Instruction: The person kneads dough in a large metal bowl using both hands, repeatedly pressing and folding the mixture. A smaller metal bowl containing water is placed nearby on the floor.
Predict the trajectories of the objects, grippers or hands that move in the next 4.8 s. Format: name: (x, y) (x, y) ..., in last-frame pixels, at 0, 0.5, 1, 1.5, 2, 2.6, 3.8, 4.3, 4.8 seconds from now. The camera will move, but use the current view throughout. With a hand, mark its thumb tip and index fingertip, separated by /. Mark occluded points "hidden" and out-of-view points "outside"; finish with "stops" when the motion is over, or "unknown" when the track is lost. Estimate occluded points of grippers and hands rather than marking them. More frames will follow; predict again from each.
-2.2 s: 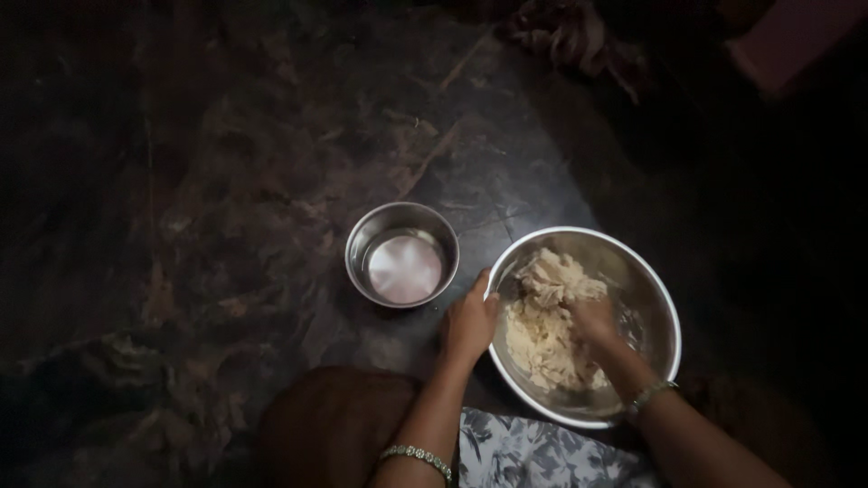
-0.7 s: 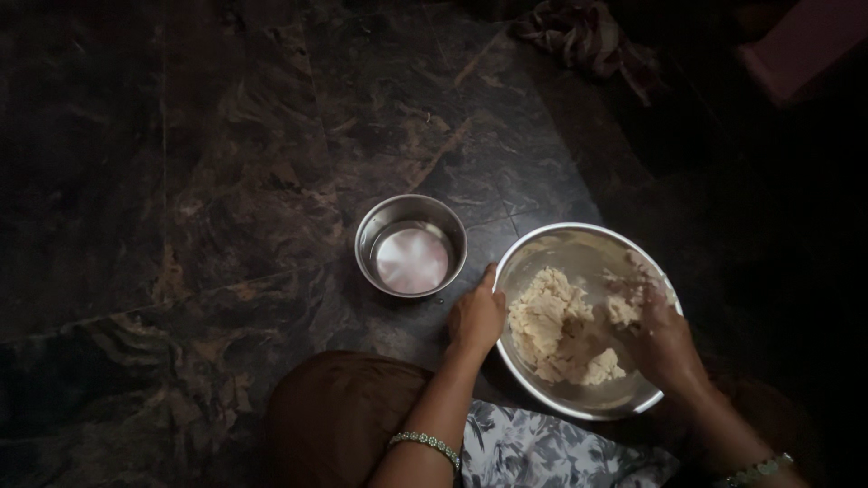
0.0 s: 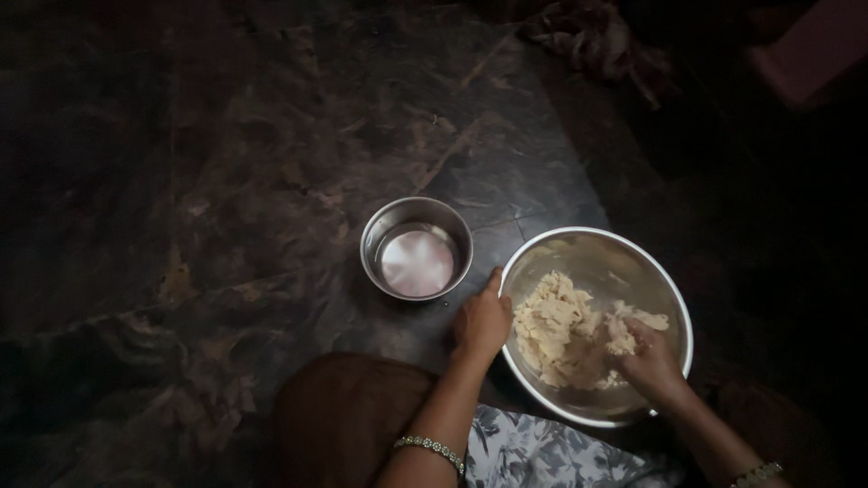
pale wheat dough: (567, 331) (559, 330) (556, 327) (576, 323) (572, 331) (569, 351) (575, 330) (567, 334) (575, 340)
right hand: (604, 356)/(608, 321) (573, 368)/(573, 364) (548, 308)/(563, 294) (599, 327)/(591, 288) (617, 320)/(613, 313) (593, 389)/(561, 364) (608, 330)/(584, 291) (584, 270)/(576, 276) (608, 397)/(586, 390)

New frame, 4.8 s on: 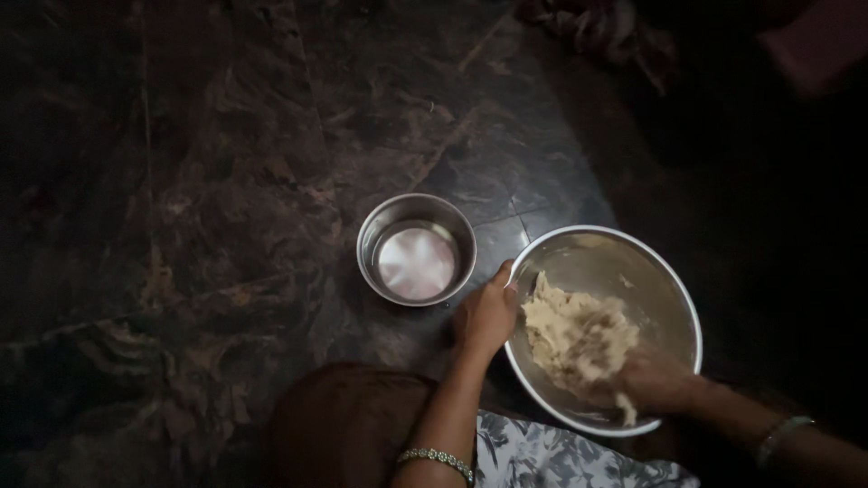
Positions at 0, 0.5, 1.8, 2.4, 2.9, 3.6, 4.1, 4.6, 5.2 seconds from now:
right hand: (607, 394)/(585, 387) (557, 293)/(547, 294) (666, 311)/(644, 298) (590, 375)/(559, 353) (556, 309)/(577, 292) (662, 335)/(638, 307) (575, 373)/(567, 350) (563, 313)/(556, 307) (614, 345)/(590, 303)

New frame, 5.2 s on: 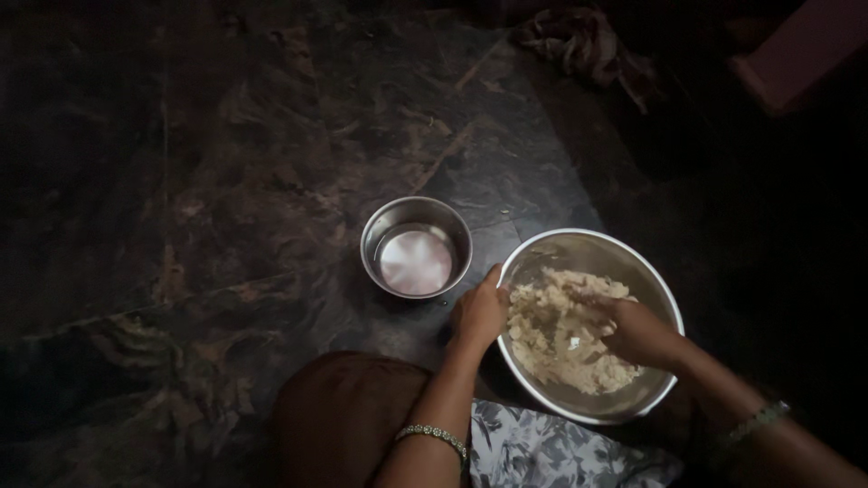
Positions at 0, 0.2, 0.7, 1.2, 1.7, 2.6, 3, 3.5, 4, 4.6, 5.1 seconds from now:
right hand: (605, 342)/(582, 303) (619, 347)/(590, 308) (612, 337)/(603, 335) (548, 306)/(552, 299) (610, 311)/(607, 288) (577, 369)/(548, 342) (563, 314)/(566, 304) (592, 330)/(587, 298) (552, 324)/(573, 277) (556, 329)/(545, 312) (569, 334)/(564, 297)

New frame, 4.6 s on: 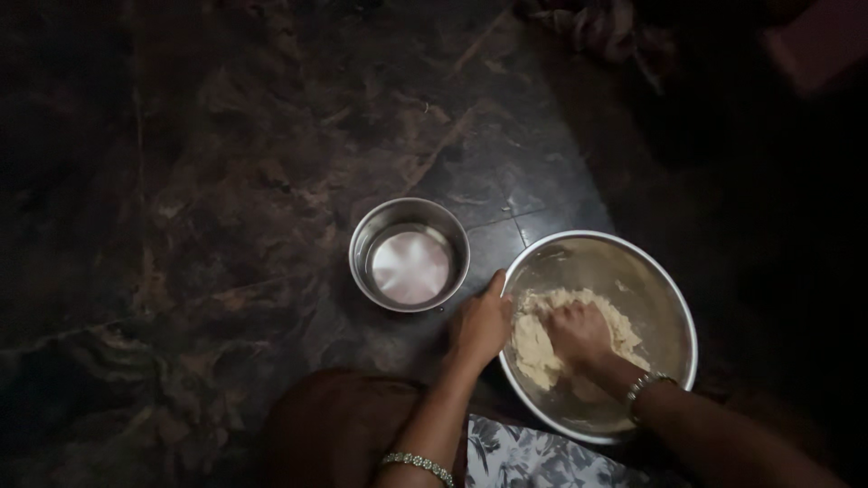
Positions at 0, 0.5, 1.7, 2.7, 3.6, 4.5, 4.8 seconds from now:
right hand: (559, 335)/(548, 316) (573, 344)/(568, 304) (541, 316)/(544, 317) (531, 389)/(541, 324) (574, 367)/(565, 325) (581, 382)/(560, 358) (536, 311)/(524, 304)

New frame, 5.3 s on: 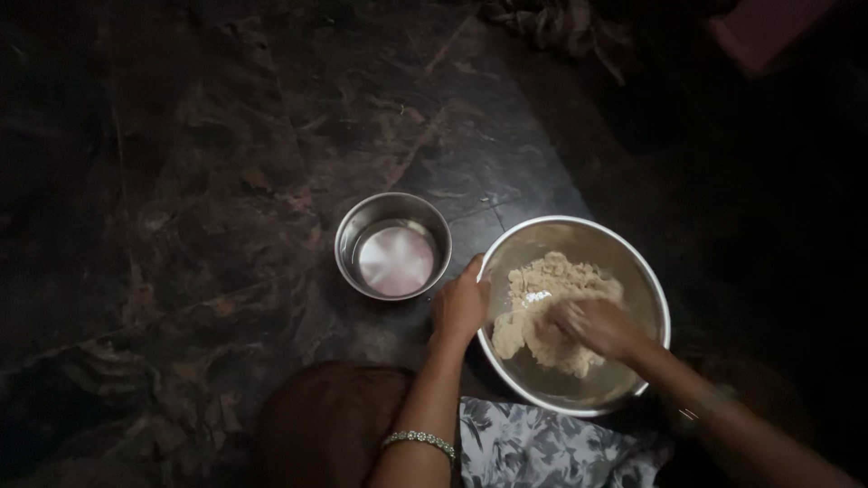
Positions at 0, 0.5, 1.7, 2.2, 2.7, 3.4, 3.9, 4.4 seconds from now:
right hand: (552, 304)/(551, 311) (575, 370)/(564, 327) (599, 334)/(571, 318) (551, 363)/(560, 357) (547, 312)/(538, 299) (592, 332)/(573, 314) (548, 367)/(538, 352) (522, 319)/(518, 309)

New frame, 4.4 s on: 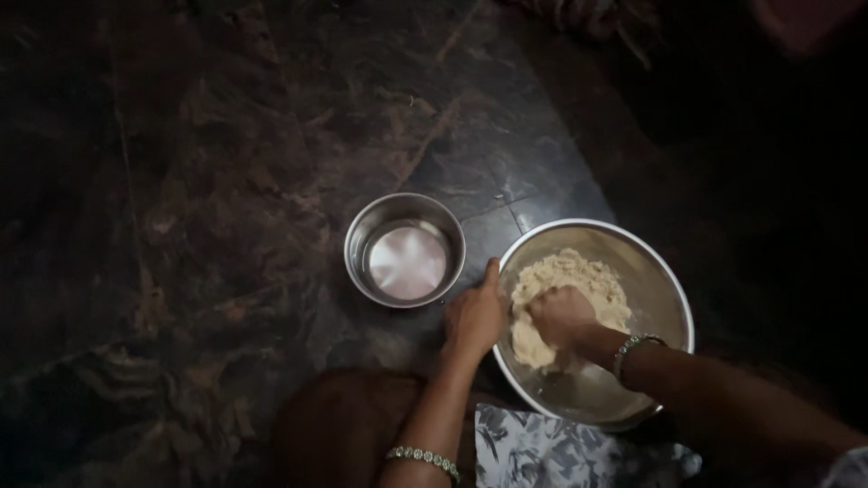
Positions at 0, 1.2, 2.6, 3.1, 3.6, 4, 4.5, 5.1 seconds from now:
pale wheat dough: (566, 309) (617, 342) stops
left hand: (504, 296)/(493, 259) (308, 483)/(258, 455) (654, 300)/(602, 279) (613, 316)/(590, 310) (673, 316)/(621, 286) (562, 263)/(537, 249) (630, 338)/(581, 324) (585, 289)/(570, 283)
right hand: (540, 324)/(536, 314) (681, 278)/(593, 295) (680, 303)/(603, 300) (663, 270)/(614, 266) (686, 299)/(604, 284) (674, 309)/(562, 307) (582, 316)/(570, 292) (584, 338)/(563, 315)

